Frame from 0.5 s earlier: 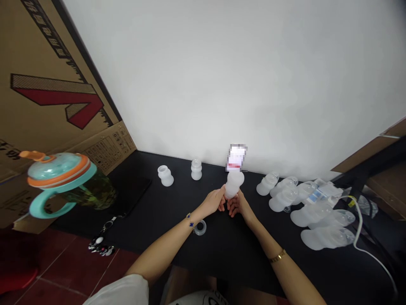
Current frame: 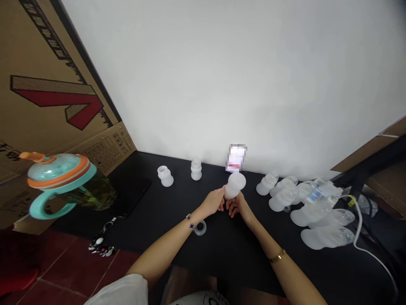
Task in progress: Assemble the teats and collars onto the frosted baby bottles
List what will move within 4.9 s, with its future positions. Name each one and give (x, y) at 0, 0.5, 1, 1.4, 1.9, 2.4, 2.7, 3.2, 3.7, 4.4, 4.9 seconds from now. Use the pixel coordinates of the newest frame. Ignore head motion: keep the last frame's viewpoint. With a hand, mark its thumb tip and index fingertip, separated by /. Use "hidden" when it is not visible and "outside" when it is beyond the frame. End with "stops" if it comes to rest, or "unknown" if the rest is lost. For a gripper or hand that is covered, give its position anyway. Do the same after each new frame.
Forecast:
frosted baby bottle: (235, 186) (237, 186) (237, 186) (237, 194) (224, 202) (225, 208) (226, 210) (226, 207) (226, 193) stops
left hand: (226, 185)/(224, 202) (226, 185)/(225, 203) (226, 186)/(225, 201) (227, 185)/(228, 195) (228, 187)/(233, 179) (231, 192)/(235, 181) (230, 192)/(234, 184) (228, 188)/(229, 181) (231, 193)/(228, 174) (226, 184)/(229, 179) (230, 189)/(230, 176)
right hand: (236, 187)/(226, 200) (235, 190)/(229, 202) (235, 189)/(229, 201) (234, 190)/(228, 195) (233, 193)/(234, 180) (233, 196)/(232, 183) (233, 196)/(230, 185) (234, 193)/(229, 185) (227, 199)/(223, 188) (227, 200)/(225, 188) (229, 198)/(226, 186)

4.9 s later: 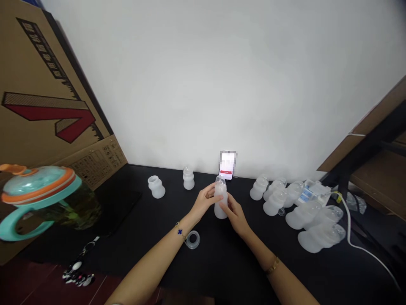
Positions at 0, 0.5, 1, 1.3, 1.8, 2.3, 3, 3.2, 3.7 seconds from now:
frosted baby bottle: (221, 198) (222, 199) (221, 199) (223, 199) (235, 200) (241, 187) (241, 183) stops
left hand: (222, 194)/(222, 182) (223, 200)/(223, 183) (221, 193)/(222, 186) (224, 197)/(226, 187) (227, 204)/(232, 193) (225, 203)/(227, 193) (220, 200)/(224, 196) (220, 201)/(224, 196) (217, 199)/(215, 201)
right hand: (221, 203)/(219, 192) (223, 203)/(219, 192) (220, 204)/(221, 193) (220, 205)/(224, 190) (229, 198)/(240, 181) (236, 190)/(245, 179) (234, 197)/(243, 186) (232, 198)/(243, 188) (222, 204)/(232, 189)

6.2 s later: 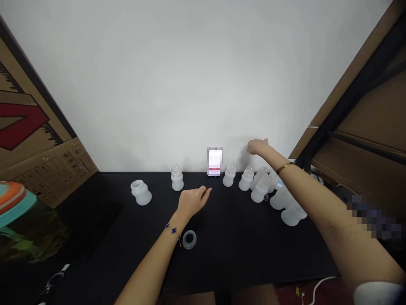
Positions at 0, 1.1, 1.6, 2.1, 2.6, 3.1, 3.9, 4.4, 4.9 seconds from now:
translucent bottle collar ring: (189, 240) (189, 240) (189, 240) (189, 240) (189, 240) (189, 240) (206, 215) (220, 194) (202, 182)
clear silicone teat: (266, 197) (266, 197) (266, 197) (256, 206) (243, 217) (214, 214) stops
left hand: (209, 189)/(202, 195) (214, 195)/(204, 195) (215, 196)/(206, 198) (212, 191)/(204, 197) (184, 176)/(178, 167) (161, 170)/(135, 165) (204, 189)/(206, 179) (223, 199)/(222, 181) (207, 184)/(203, 177)
right hand: (247, 149)/(249, 148) (236, 191)/(240, 191) (275, 206)/(269, 192) (270, 197)/(265, 198) (248, 211)/(250, 215) (217, 209)/(218, 213) (209, 224)/(205, 217) (221, 199)/(220, 184) (215, 207)/(212, 197)

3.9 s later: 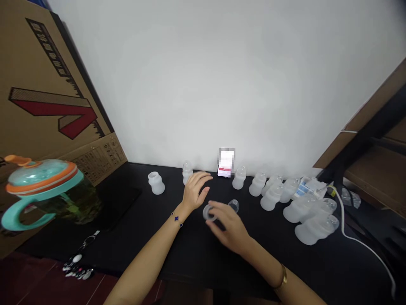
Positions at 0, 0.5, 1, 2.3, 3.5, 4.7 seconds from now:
translucent bottle collar ring: (209, 213) (226, 194) (210, 181) (221, 192) (221, 191) (219, 186)
clear silicone teat: (219, 215) (220, 215) (219, 215) (238, 188) (236, 188) (234, 190)
left hand: (210, 187)/(214, 178) (227, 200)/(230, 182) (214, 183)/(211, 176) (227, 199)/(224, 186) (226, 195)/(223, 185) (220, 185)/(216, 184)
right hand: (211, 222)/(208, 214) (227, 200)/(228, 185) (220, 207)/(219, 196) (238, 190)/(241, 187) (238, 190)/(236, 184) (237, 191)/(234, 184)

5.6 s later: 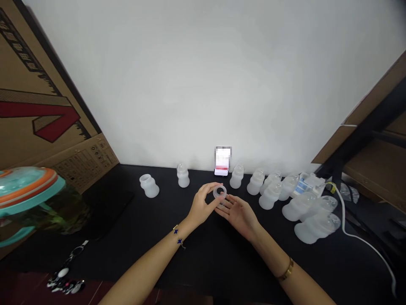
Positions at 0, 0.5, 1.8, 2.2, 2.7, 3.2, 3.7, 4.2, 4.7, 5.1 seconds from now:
translucent bottle collar ring: (219, 192) (223, 196) (225, 199) (225, 200) (223, 202) (218, 197) (223, 197) stops
left hand: (222, 196)/(222, 185) (224, 201)/(228, 188) (223, 198)/(227, 197) (224, 199)/(228, 198) (223, 197)/(224, 197) (218, 188)/(218, 193) (222, 195)/(219, 189) (224, 201)/(224, 201) stops
right hand: (229, 196)/(224, 193) (234, 190)/(225, 190) (228, 198)/(225, 190) (227, 197)/(224, 191) (226, 196)/(222, 192) (222, 202)/(220, 194) (224, 197)/(223, 196) (222, 199)/(220, 198) (223, 200)/(222, 201) (223, 201)/(222, 202)

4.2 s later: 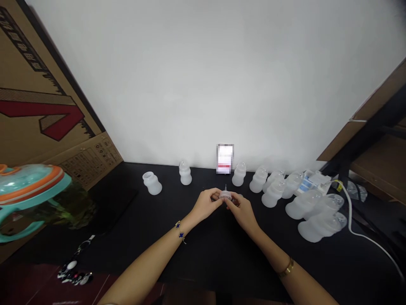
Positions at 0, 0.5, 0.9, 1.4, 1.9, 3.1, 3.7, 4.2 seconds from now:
left hand: (226, 198)/(227, 198) (225, 198)/(227, 198) (224, 199)/(225, 199) (223, 199)/(222, 201) (223, 198)/(221, 202) (224, 199)/(218, 205) stops
right hand: (224, 197)/(223, 196) (226, 198)/(224, 199) (225, 198)/(224, 200) (226, 198)/(225, 200) (226, 197)/(226, 202) (226, 198)/(229, 204) stops

